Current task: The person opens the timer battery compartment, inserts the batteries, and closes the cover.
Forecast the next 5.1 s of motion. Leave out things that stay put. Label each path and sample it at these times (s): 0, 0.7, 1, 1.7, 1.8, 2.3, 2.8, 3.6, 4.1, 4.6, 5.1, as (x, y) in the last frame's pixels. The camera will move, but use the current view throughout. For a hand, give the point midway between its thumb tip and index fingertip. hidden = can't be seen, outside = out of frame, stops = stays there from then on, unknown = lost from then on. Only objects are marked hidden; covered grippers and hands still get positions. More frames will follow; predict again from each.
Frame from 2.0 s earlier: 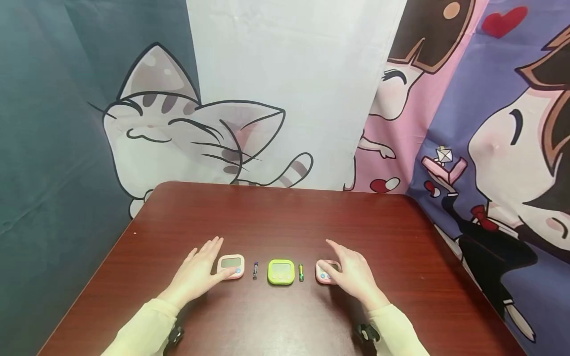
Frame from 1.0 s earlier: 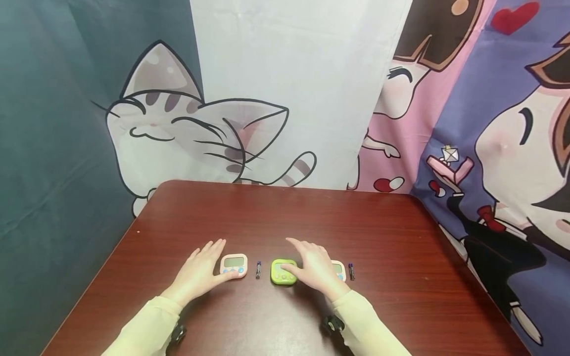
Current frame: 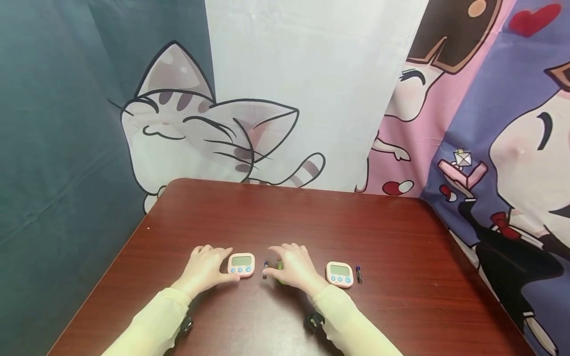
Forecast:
pink and white timer: (241, 265) (241, 265) (241, 265) (241, 265) (242, 264) (243, 267) (247, 262) (255, 265) (256, 266) (257, 263) (257, 256)
left hand: (234, 266) (232, 267) (233, 268) (235, 268) (236, 268) (237, 271) (241, 265) (248, 265) (249, 266) (252, 264) (249, 252)
right hand: (265, 262) (255, 263) (253, 264) (249, 266) (248, 267) (249, 269) (252, 257) stops

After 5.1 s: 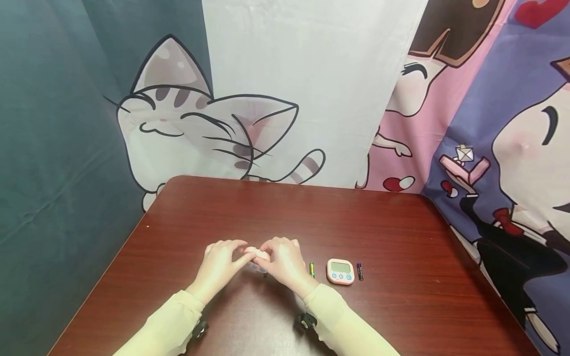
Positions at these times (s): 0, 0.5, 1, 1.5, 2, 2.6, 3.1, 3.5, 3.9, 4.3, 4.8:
pink and white timer: (257, 255) (258, 256) (257, 258) (255, 260) (253, 258) (251, 256) (252, 256) (253, 256) (256, 255) (258, 264) (254, 271)
left hand: (249, 251) (246, 253) (249, 262) (253, 260) (251, 259) (249, 259) (250, 258) (252, 258) (253, 260) (253, 265) (248, 271)
right hand: (255, 259) (255, 260) (253, 260) (254, 263) (252, 263) (249, 264) (249, 266) (249, 267) (251, 265) (261, 256) (258, 270)

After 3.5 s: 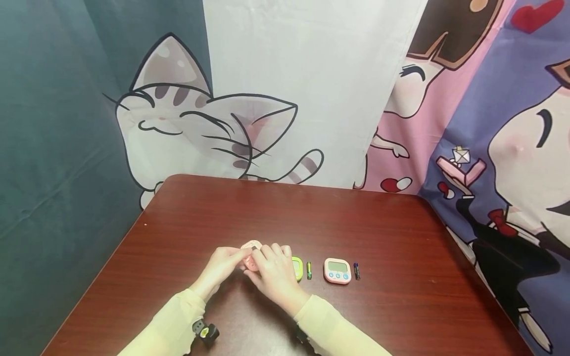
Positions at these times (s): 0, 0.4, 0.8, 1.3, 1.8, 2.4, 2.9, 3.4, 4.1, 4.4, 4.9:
pink and white timer: (251, 254) (254, 254) (256, 262) (252, 270) stops
left hand: (249, 257) (251, 259) (251, 263) (246, 270) (250, 264) (252, 263) (252, 265) stops
right hand: (247, 265) (249, 264) (259, 255) (256, 268) (257, 270) (256, 268) (256, 271) (256, 274) (257, 276) stops

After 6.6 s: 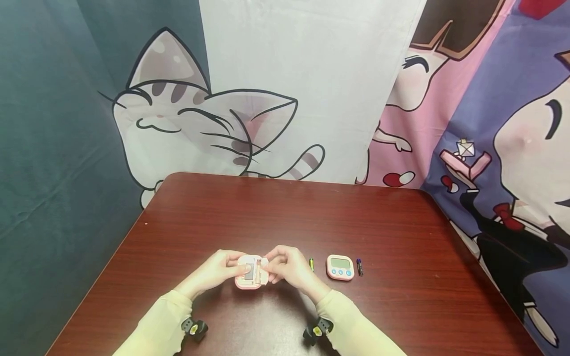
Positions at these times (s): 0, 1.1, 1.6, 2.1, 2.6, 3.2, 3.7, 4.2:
pink battery cover: (265, 273) (265, 309) stops
right hand: (262, 267) (264, 302) (264, 298) (265, 299) (267, 268) (265, 265) (264, 267) (265, 262)

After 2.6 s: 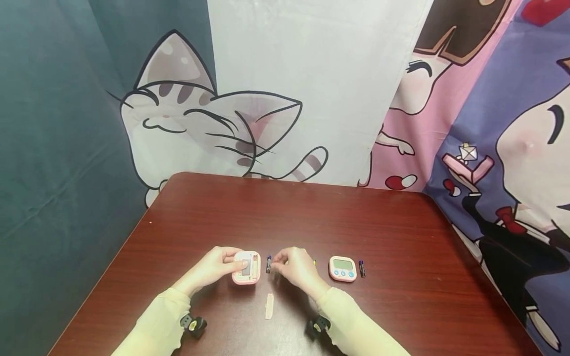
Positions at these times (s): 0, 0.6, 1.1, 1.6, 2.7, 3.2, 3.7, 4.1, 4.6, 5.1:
dark blue battery: (269, 264) (268, 264) (269, 259) (268, 259) (269, 251) (265, 255) (264, 258) stops
right hand: (271, 268) (268, 264) (267, 267) (268, 262) (262, 251) (260, 256) (256, 274) (257, 276) stops

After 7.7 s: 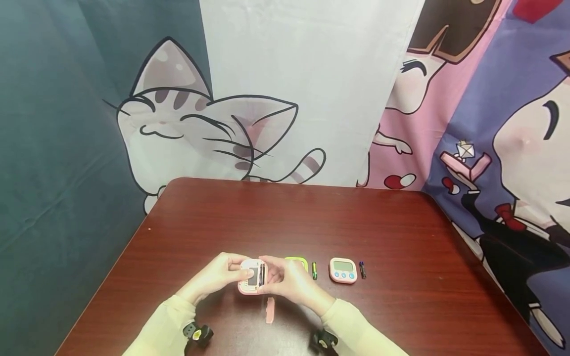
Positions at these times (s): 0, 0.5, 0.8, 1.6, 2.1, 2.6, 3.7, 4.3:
right hand: (257, 276) (256, 278) (257, 279) (257, 279) (266, 291) (266, 319) (269, 323) (262, 305)

